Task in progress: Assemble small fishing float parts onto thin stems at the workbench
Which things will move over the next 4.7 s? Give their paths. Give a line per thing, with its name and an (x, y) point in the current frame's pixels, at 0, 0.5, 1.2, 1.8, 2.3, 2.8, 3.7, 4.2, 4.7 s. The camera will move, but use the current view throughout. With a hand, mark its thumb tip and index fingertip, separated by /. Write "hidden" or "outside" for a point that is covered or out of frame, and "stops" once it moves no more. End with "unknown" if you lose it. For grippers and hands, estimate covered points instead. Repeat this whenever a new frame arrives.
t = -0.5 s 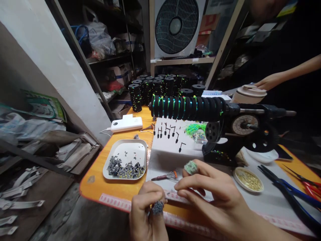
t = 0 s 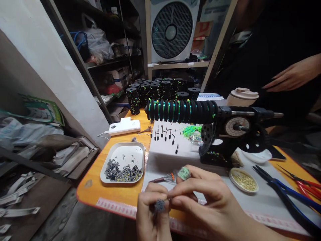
bunch of dark grey rubber stoppers on wires: (160, 206) (95, 170) (119, 176) (141, 182) (138, 190) (137, 191) (140, 188) (133, 193) (125, 198)
left hand: (163, 197)/(166, 201) (106, 164)/(107, 170) (130, 159)/(130, 160) (166, 185)/(161, 188) (171, 193)/(161, 197) (171, 194)/(163, 198) (161, 189)/(161, 196) unknown
right hand: (174, 195)/(169, 202) (184, 198)/(176, 205) (178, 186)/(174, 196) (182, 189)/(183, 194) (182, 186)/(183, 194) (182, 188)/(183, 196) (176, 197)/(172, 197) (191, 154)/(180, 155) (175, 212)/(167, 219)

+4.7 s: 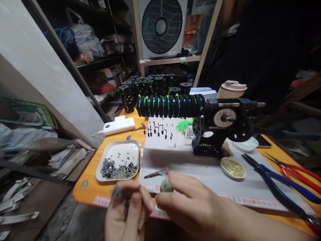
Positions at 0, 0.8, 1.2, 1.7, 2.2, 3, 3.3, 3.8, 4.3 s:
bunch of dark grey rubber stoppers on wires: (117, 193) (146, 180) (136, 196) (141, 195) (137, 182) (144, 175) (146, 172) (156, 180) (138, 178)
bunch of orange stoppers on wires with dark red stem: (158, 173) (158, 173) (158, 173) (158, 173) (158, 173) (160, 171) (156, 164) (163, 172) (144, 175)
left hand: (140, 188)/(141, 186) (157, 181)/(158, 184) (142, 189)/(147, 195) (148, 188)/(152, 195) (145, 180)/(151, 193) (159, 171)/(161, 170) (155, 166)/(154, 171) (165, 175)/(164, 184) (153, 177)/(153, 183)
right hand: (166, 202)/(159, 208) (165, 179)/(162, 185) (166, 185)/(162, 191) (166, 185)/(162, 194) (166, 190)/(162, 196) (174, 162)/(172, 168) (171, 167)/(168, 173) (170, 170)/(169, 176) (170, 176)/(165, 179)

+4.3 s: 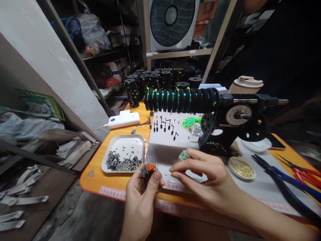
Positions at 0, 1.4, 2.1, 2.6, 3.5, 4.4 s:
bunch of dark grey rubber stoppers on wires: (144, 172) (140, 175) (165, 169) (159, 172) stops
bunch of orange stoppers on wires with dark red stem: (150, 169) (146, 169) (158, 162) stops
left hand: (160, 172)/(158, 178) (150, 169)/(148, 171) (171, 169)/(173, 175) (166, 171)/(168, 180) (165, 175)/(162, 183) (167, 176)/(164, 179)
right hand: (177, 171)/(172, 175) (182, 168)/(178, 173) (176, 167)/(172, 171) (179, 170)/(173, 175) (177, 174)/(168, 177) (176, 174)/(171, 180)

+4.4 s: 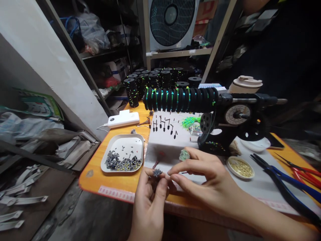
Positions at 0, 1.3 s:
bunch of dark grey rubber stoppers on wires: (157, 173) (150, 182)
left hand: (166, 176)/(163, 178) (159, 180)/(159, 192)

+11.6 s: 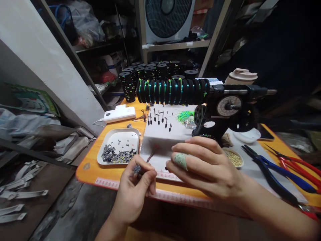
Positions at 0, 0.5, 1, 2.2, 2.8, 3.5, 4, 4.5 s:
bunch of dark grey rubber stoppers on wires: (136, 170) (139, 188) hidden (143, 183) (152, 183) (114, 177) (129, 175) (139, 169)
left hand: (155, 167)/(152, 176) (154, 179)/(159, 181) unknown
right hand: (170, 174)/(168, 174) (180, 142)/(169, 141) (161, 194)/(156, 196) (163, 174)/(158, 179) (163, 171)/(156, 177) (172, 162)/(169, 169) (169, 172)/(162, 178) (167, 167)/(165, 173)

